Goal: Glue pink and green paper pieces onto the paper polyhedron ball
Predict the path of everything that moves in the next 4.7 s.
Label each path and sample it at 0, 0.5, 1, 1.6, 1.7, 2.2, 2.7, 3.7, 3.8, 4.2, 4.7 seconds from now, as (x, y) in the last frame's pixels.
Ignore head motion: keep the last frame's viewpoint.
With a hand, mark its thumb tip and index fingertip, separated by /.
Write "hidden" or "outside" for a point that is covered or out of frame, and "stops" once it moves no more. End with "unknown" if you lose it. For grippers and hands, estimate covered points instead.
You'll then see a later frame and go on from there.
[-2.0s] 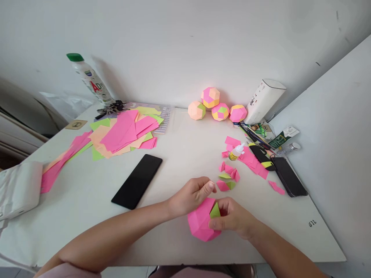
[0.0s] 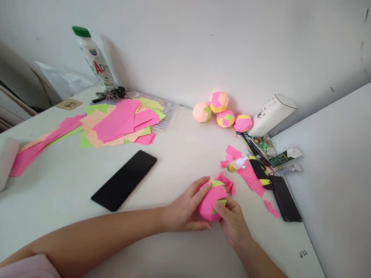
large pink and green paper polyhedron ball: (212, 201) (212, 203) (212, 203) (215, 201) (214, 200) (213, 203) (208, 205) (215, 223) (214, 222) (211, 230) (207, 222)
left hand: (210, 231)/(213, 184) (210, 227)/(214, 183) (210, 229)/(212, 180) (209, 227)/(211, 178) (209, 226)/(211, 178) (209, 230)/(212, 181) (209, 231)/(215, 188) (211, 206)/(207, 210) (211, 207)/(207, 210) (210, 205)/(206, 212) (206, 197)/(202, 201)
right hand: (215, 202)/(213, 206) (210, 210)/(212, 215) (208, 214)/(210, 215) (221, 194)/(216, 196) (222, 193)/(213, 192) (215, 204)/(211, 200) (210, 218)/(215, 219) (221, 212)/(227, 221) (220, 212)/(227, 221) (229, 188)/(226, 194) (231, 168)/(236, 161)

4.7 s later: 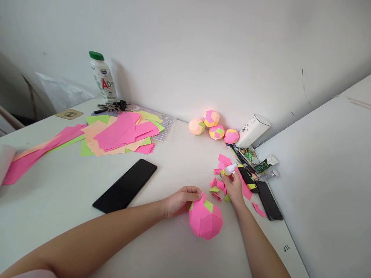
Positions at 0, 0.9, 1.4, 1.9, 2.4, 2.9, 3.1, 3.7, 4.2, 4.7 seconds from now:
small glue bottle with yellow label: (228, 171) (228, 189) (225, 191) (220, 180) stops
right hand: (223, 174)/(227, 168) (225, 203)/(224, 186) (223, 203)/(222, 190) (219, 188)/(218, 178) (220, 178)/(215, 176) (220, 174)/(215, 175) (220, 174)/(215, 174) (220, 173)/(215, 174) (218, 175)/(217, 173) (220, 177)/(220, 172)

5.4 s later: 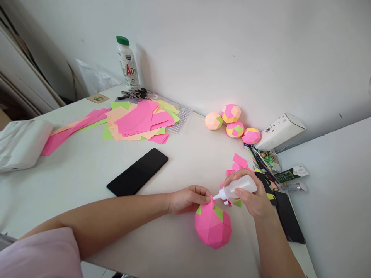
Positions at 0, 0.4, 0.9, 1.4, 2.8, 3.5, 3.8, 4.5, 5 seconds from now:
large pink and green paper polyhedron ball: (213, 225) (213, 225) (213, 226) (213, 225) (213, 226) (214, 230) (215, 232) (214, 234) (215, 236)
small glue bottle with yellow label: (238, 188) (239, 190) (241, 192) (241, 193) (245, 195) (249, 203) (252, 204) (250, 211) (250, 209)
left hand: (214, 200)/(210, 206) (214, 200)/(210, 206) (215, 201)/(212, 206) (215, 201)/(210, 205) (214, 202)/(208, 205) (215, 205)/(210, 208) (215, 205)/(210, 209) (214, 208)/(210, 211) (214, 210)/(210, 212)
right hand: (235, 188)/(236, 181) (236, 192)/(237, 184) (236, 195)/(237, 186) (234, 197)/(237, 188) (235, 199)/(237, 189) (235, 205)/(236, 193) stops

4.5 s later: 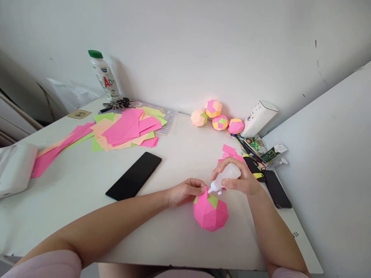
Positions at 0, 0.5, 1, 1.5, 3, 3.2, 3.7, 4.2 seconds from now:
large pink and green paper polyhedron ball: (210, 211) (211, 212) (211, 212) (213, 215) (212, 218) (212, 223) stops
small glue bottle with yellow label: (227, 177) (229, 177) (231, 176) (252, 169) stops
left hand: (208, 190)/(205, 194) (208, 192)/(205, 195) (208, 191)/(205, 196) (208, 195)/(205, 199) (211, 202)/(210, 209) (212, 205)/(210, 212) stops
right hand: (221, 182)/(220, 172) (220, 182)/(221, 172) (224, 177)/(223, 169) (256, 169)/(250, 169) (218, 205)/(215, 215) (217, 211)/(216, 218) (218, 216)/(222, 214) (217, 215)/(220, 215)

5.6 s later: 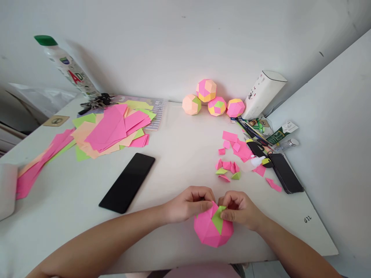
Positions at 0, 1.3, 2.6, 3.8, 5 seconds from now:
large pink and green paper polyhedron ball: (213, 226) (213, 227) (214, 221) (199, 199) (205, 178)
left hand: (215, 204)/(210, 211) (215, 204)/(210, 211) (219, 204)/(207, 211) (185, 158)/(197, 159) (187, 157)/(200, 160)
right hand: (221, 215)/(226, 212) (220, 216)/(221, 211) (221, 198)/(216, 198) (210, 221)/(211, 195) (215, 190)/(211, 186)

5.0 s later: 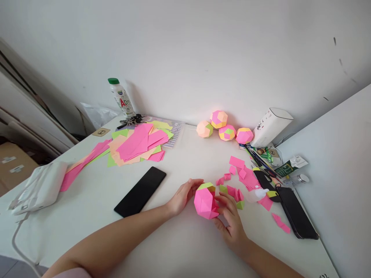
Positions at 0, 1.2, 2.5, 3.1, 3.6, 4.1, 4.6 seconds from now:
large pink and green paper polyhedron ball: (207, 201) (213, 200) (212, 201) (210, 202) (202, 188) (208, 199) (208, 201)
small folded pink paper piece: hidden hidden hidden hidden (222, 205) (231, 206) (233, 204)
left hand: (193, 178)/(205, 182) (199, 195)/(208, 185) (209, 222)/(207, 183) (209, 223)/(207, 181) (206, 199)/(197, 171) (206, 219)/(206, 180) (206, 220)/(207, 181)
right hand: (215, 215)/(212, 211) (220, 212)/(216, 208) (223, 211)/(219, 197) (221, 211)/(221, 194) (225, 207)/(221, 205) (228, 206)/(236, 211) (231, 205)/(227, 201)

